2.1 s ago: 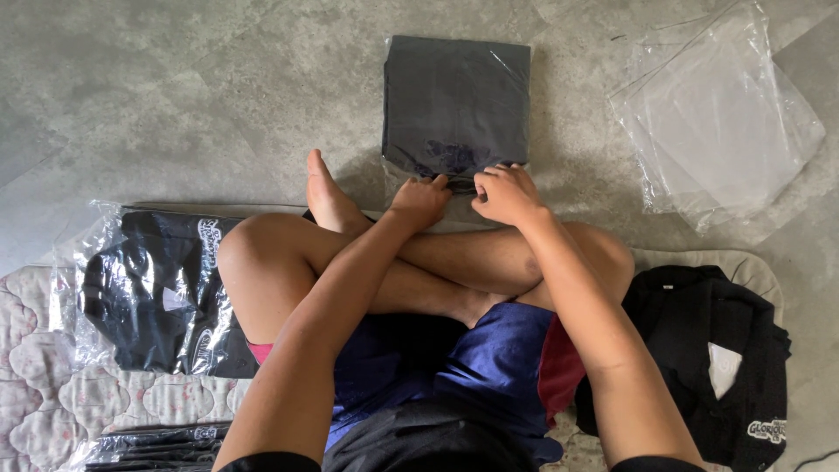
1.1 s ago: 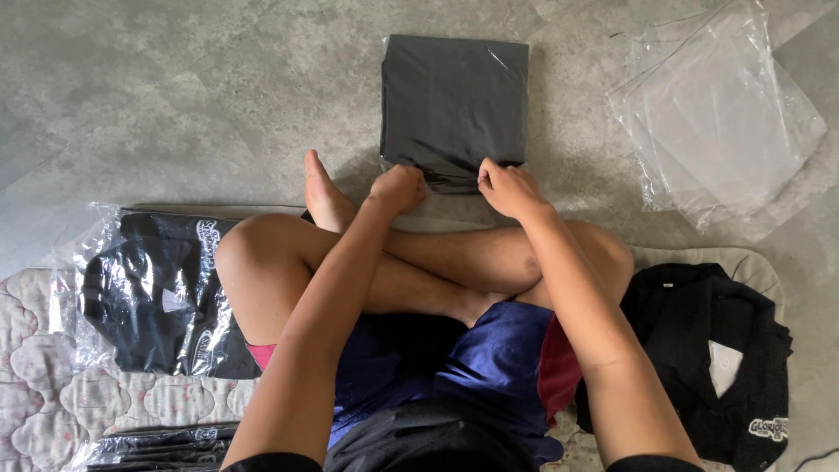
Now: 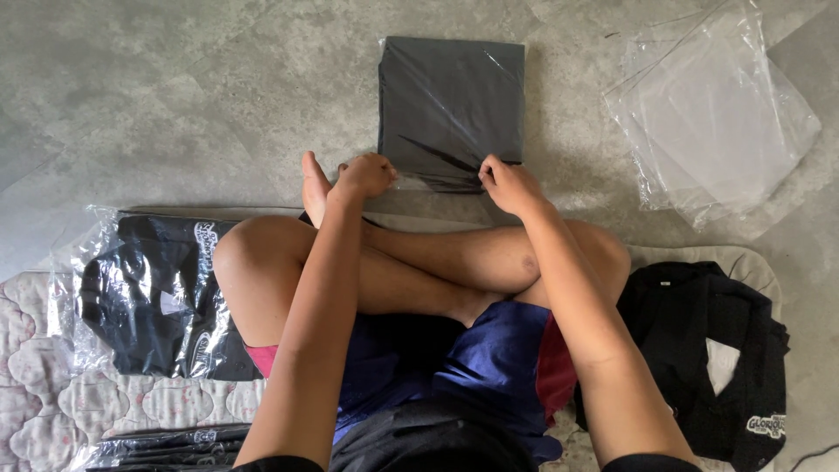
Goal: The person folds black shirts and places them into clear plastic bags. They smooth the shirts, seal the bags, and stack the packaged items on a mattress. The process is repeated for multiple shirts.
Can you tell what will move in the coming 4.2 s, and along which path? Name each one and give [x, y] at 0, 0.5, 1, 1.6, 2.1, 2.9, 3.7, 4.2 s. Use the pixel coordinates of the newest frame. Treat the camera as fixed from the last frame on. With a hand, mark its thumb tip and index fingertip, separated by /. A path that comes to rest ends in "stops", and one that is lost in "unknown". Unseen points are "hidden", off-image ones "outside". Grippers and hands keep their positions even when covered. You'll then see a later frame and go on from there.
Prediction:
left hand: [392, 170]/[390, 176] [389, 168]/[390, 172] [391, 166]/[389, 174] [392, 165]/[387, 171] [390, 165]/[385, 169] [389, 151]/[387, 158] [392, 147]/[388, 151] [388, 146]/[384, 151]
right hand: [484, 179]/[484, 177] [492, 196]/[498, 184] [509, 207]/[514, 202] [518, 219]/[520, 204] [523, 205]/[524, 199] [537, 161]/[532, 160] [536, 154]/[535, 155] [530, 151]/[528, 150]

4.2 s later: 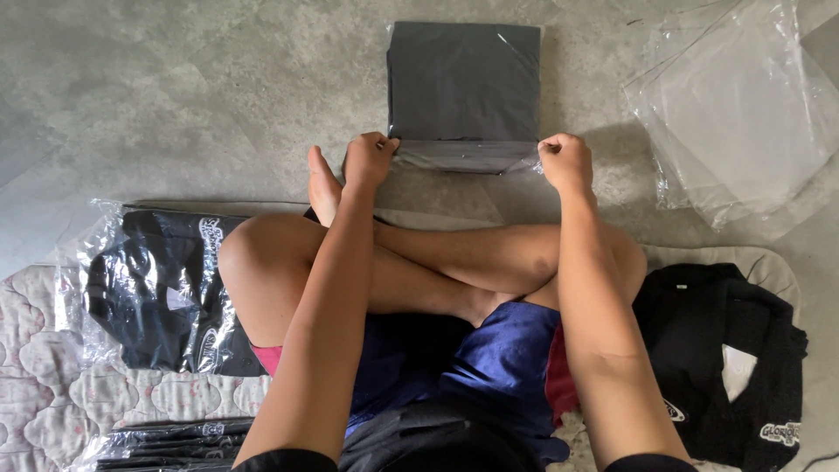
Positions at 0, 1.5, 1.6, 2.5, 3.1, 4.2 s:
left hand: [394, 142]/[390, 147] [446, 187]/[462, 165] [445, 189]/[461, 166] [442, 189]/[449, 164] [440, 183]/[440, 163] [411, 170]/[412, 161]
right hand: [541, 147]/[540, 146] [538, 149]/[540, 149] [536, 144]/[538, 138] [478, 185]/[474, 165] [487, 183]/[479, 161] [516, 179]/[515, 167]

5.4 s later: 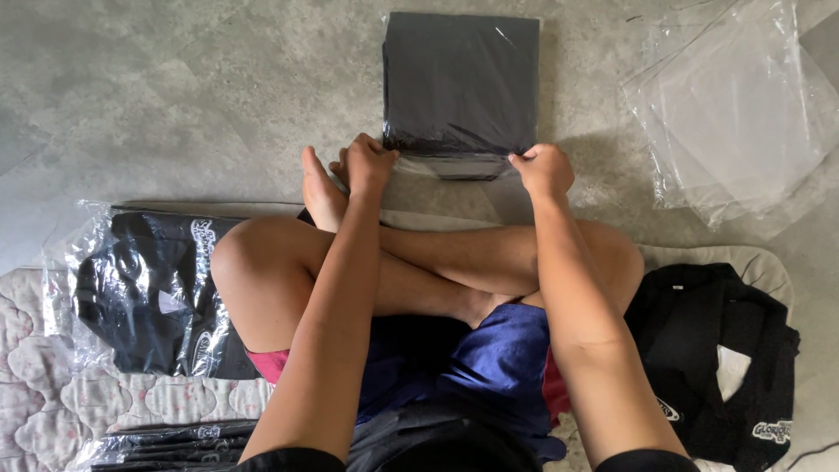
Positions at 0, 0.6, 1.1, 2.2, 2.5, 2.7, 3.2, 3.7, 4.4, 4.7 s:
left hand: [399, 154]/[380, 149] [395, 152]/[384, 151] [395, 151]/[384, 149] [392, 156]/[382, 155] [417, 167]/[412, 155] [441, 188]/[447, 170] [437, 187]/[443, 164] [441, 187]/[441, 159] [441, 173]/[439, 165] [437, 164]/[436, 162]
right hand: [513, 160]/[521, 162] [513, 161]/[530, 159] [512, 157]/[528, 161] [528, 154]/[539, 152] [526, 156]/[533, 157] [527, 155]/[531, 159] [525, 150]/[545, 136] [474, 186]/[470, 162] [472, 172]/[471, 167] [461, 167]/[461, 158]

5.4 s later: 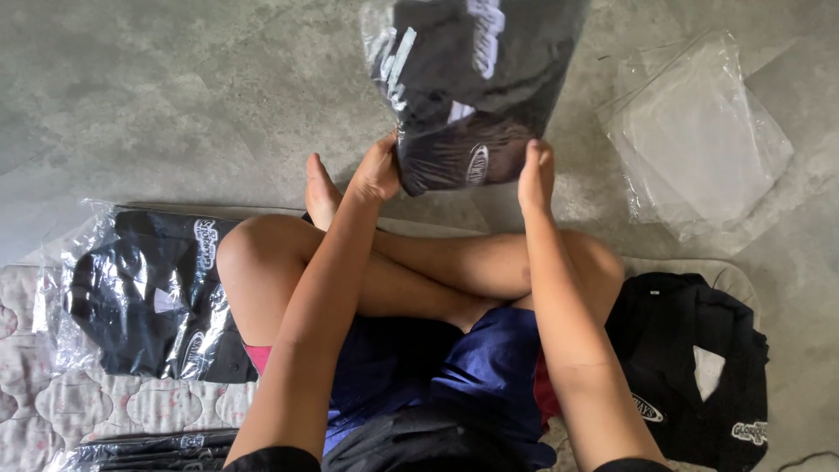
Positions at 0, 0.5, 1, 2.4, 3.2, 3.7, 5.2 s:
black shirt in clear plastic bag: [475, 85] [435, 136] [463, 131] [451, 140] stops
left hand: [406, 128]/[423, 126] [380, 145]/[378, 155] [379, 145]/[365, 145] [419, 180]/[377, 150] [440, 175]/[424, 128] [451, 185]/[439, 138] [453, 177]/[446, 135]
right hand: [534, 136]/[539, 139] [493, 158]/[501, 170] [526, 154]/[526, 160] [483, 176]/[516, 181] [461, 179]/[485, 138] [452, 181]/[470, 142] [448, 176]/[449, 140]

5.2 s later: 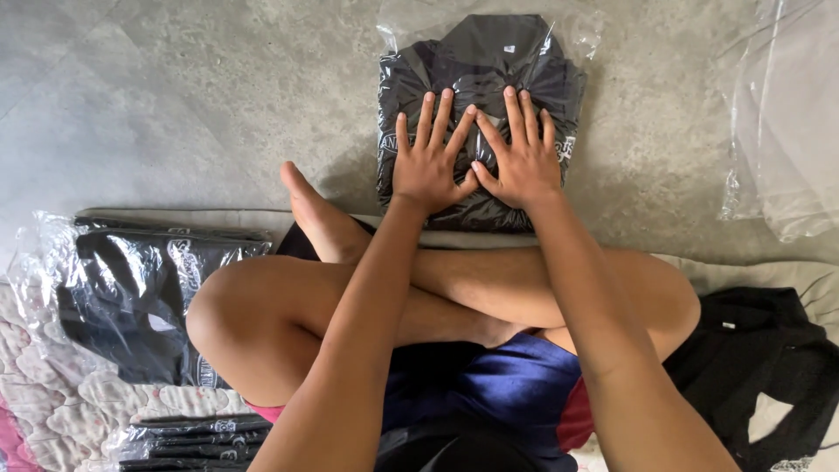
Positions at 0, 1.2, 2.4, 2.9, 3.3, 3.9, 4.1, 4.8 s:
black shirt in clear plastic bag: [480, 121] [476, 157] outside [82, 403] [91, 390] [42, 443] [67, 415] [95, 392]
left hand: [479, 166]/[472, 107] [406, 147]/[372, 127] outside [174, 372]/[178, 368] [185, 374]/[181, 380] [168, 356]/[99, 375] [181, 343]/[121, 354] [194, 333]/[135, 342]
right hand: [473, 162]/[477, 109] [538, 141]/[579, 109] [68, 176]/[47, 137] [168, 263]/[155, 213] [166, 277]/[168, 224] [139, 324]/[47, 284] [154, 332]/[86, 292] [178, 320]/[127, 272]

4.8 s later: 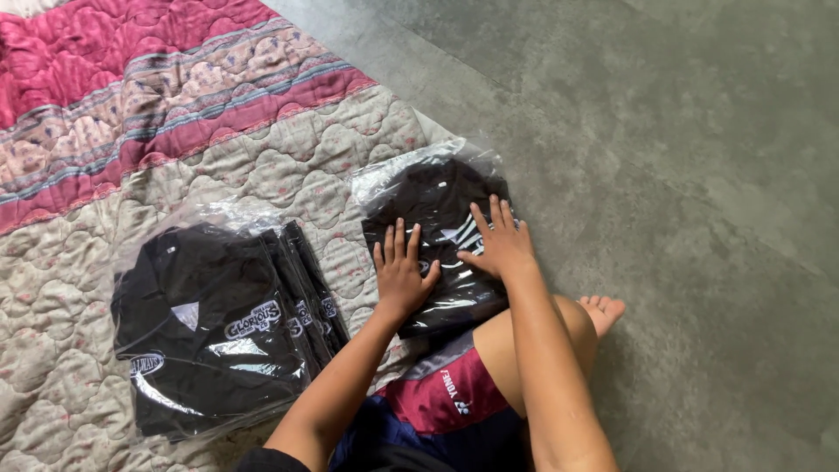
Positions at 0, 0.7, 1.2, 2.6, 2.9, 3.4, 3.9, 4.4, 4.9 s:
black shirt in clear plastic bag: [440, 241] [437, 350] hidden hidden hidden hidden hidden hidden hidden
left hand: [437, 265]/[417, 225] [750, 374]/[754, 351] outside outside outside outside outside outside outside
right hand: [456, 255]/[474, 207] [722, 391]/[739, 371] outside outside outside outside outside outside outside

